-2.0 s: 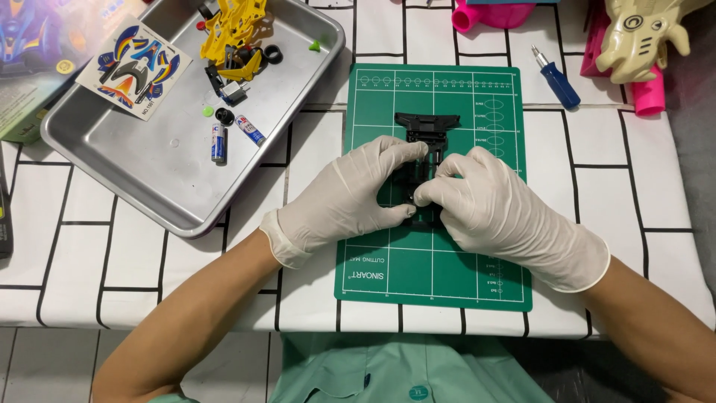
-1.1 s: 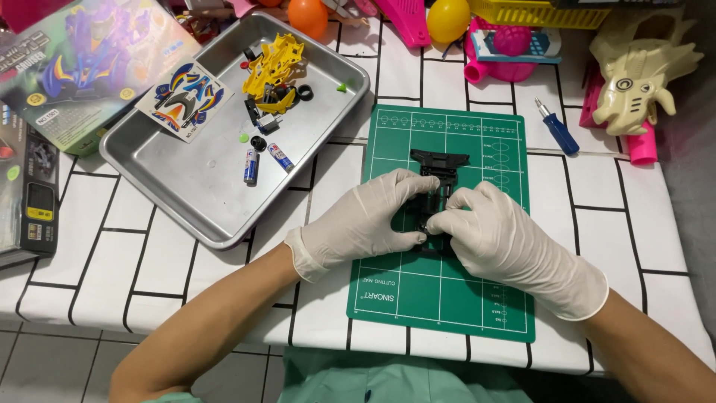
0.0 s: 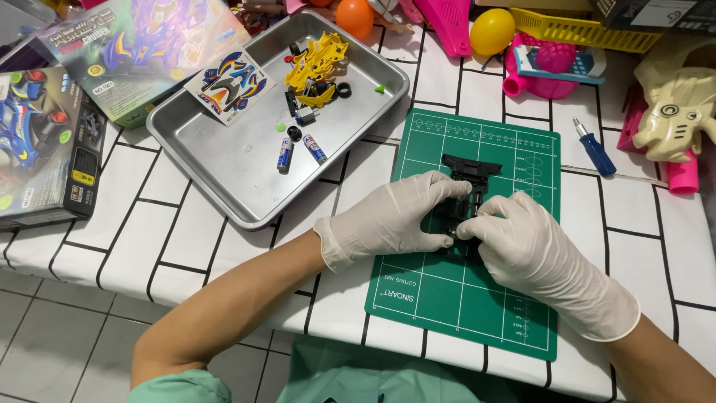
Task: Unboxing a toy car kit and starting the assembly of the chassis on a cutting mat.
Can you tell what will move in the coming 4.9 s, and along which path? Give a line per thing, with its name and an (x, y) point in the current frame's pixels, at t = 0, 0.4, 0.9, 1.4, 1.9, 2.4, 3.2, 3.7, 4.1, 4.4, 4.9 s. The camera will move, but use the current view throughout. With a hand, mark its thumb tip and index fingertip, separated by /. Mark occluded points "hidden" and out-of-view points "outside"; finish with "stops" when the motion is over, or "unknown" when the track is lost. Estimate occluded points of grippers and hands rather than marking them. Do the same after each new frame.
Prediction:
yellow toy car body shell: (317, 67) (317, 67) (317, 67) (302, 60) (271, 60) (267, 45) (281, 124) stops
small metal part: hidden hidden hidden hidden hidden hidden hidden hidden (430, 158) (477, 210) (473, 220)
left hand: (445, 243)/(468, 185) (447, 244)/(469, 184) (361, 108)/(370, 74) (295, 87)/(292, 69) (252, 81)/(247, 53) (240, 55)/(247, 29) (268, 59)/(274, 59) (293, 60)/(296, 61) (416, 157)/(417, 163) (465, 207)/(467, 208) (468, 219)/(471, 217)
right hand: (490, 225)/(467, 234) (492, 226)/(466, 231) (531, 212)/(488, 201) (530, 210)/(489, 197) (531, 209)/(489, 200) (527, 209)/(485, 201) (528, 210)/(486, 203) (531, 200)/(494, 195) (483, 216)/(487, 193) (483, 224)/(499, 185) (474, 219)/(487, 189)

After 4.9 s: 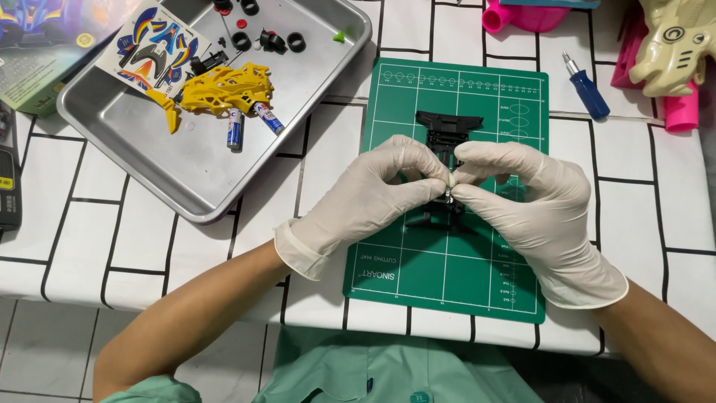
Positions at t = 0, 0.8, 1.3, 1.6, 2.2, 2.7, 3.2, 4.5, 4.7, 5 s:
black toy car chassis: (444, 168) (444, 172) (440, 174) (437, 177) (436, 178) (436, 178) (437, 178) (438, 183) stops
left hand: (443, 187)/(447, 185) (426, 235)/(428, 143) (426, 241)/(438, 154) (428, 241)/(431, 163) (428, 242)/(428, 168) (427, 242)/(428, 171) (426, 243)/(431, 168) (431, 249)/(435, 174) (430, 246)/(428, 180) (430, 247)/(431, 179)
right hand: (451, 185)/(464, 150) (458, 178)/(465, 135) (445, 179)/(430, 155) (446, 179)/(427, 152) (456, 168)/(423, 149) (457, 176)/(421, 154) (454, 165)/(428, 148) (454, 178)/(425, 151) (461, 170)/(419, 157) (455, 170)/(419, 152)

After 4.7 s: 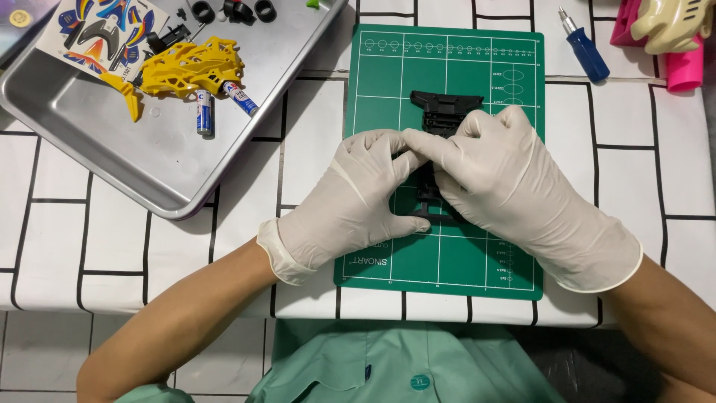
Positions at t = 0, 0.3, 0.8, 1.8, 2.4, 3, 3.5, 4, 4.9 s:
black toy car chassis: (430, 166) (430, 164) (428, 169) (437, 167) (433, 164) (432, 163) (430, 158) (435, 145) (437, 149)
left hand: (425, 228)/(419, 159) (425, 230)/(423, 158) (426, 228)/(413, 165) (427, 232)/(430, 155) (426, 228)/(431, 149) (427, 227)/(421, 157) (425, 224)/(422, 147) (423, 224)/(426, 145) (423, 224)/(426, 140)
right hand: (454, 146)/(408, 135) (449, 147)/(408, 129) (464, 143)/(401, 131) (445, 168)/(416, 111) (452, 156)/(418, 112) (449, 170)/(406, 130) (474, 163)/(422, 123) (464, 170)/(418, 149) (466, 180)/(437, 168)

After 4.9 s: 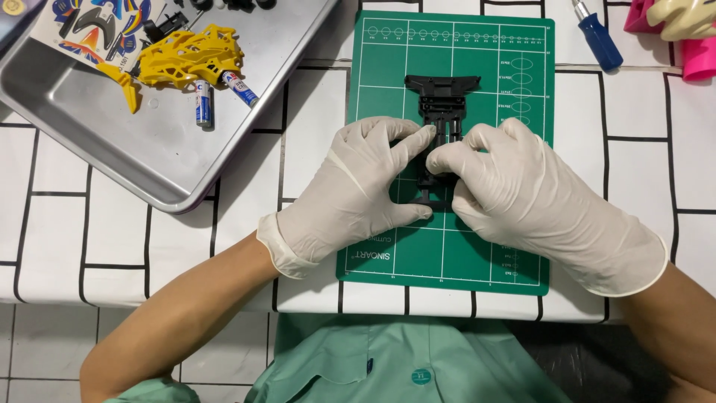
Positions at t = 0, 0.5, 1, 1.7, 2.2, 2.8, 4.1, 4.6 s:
right hand: (470, 173)/(441, 160) (473, 172)/(441, 162) (472, 165)/(446, 159) (491, 157)/(447, 147) (485, 167)/(445, 155) (490, 162)/(449, 153) (487, 165)/(446, 163) (485, 166)/(449, 167)

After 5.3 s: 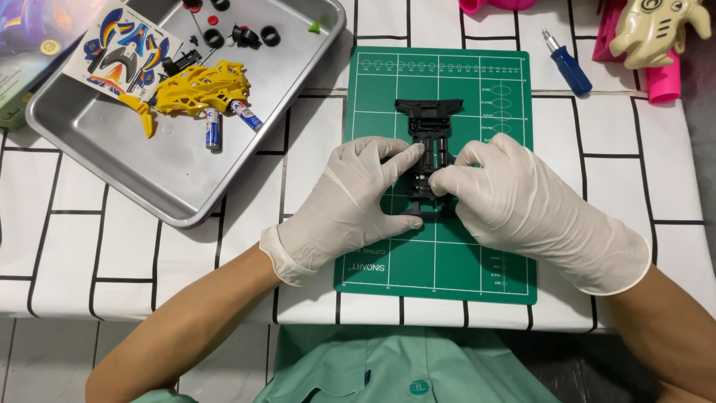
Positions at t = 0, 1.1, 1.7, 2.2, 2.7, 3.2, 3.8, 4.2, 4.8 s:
right hand: (481, 177)/(440, 181) (493, 167)/(452, 156) (487, 172)/(437, 161) (476, 174)/(433, 160) (489, 172)/(441, 154) (490, 166)/(451, 156) (493, 166)/(450, 153) (495, 168)/(448, 154) (490, 168)/(441, 158)

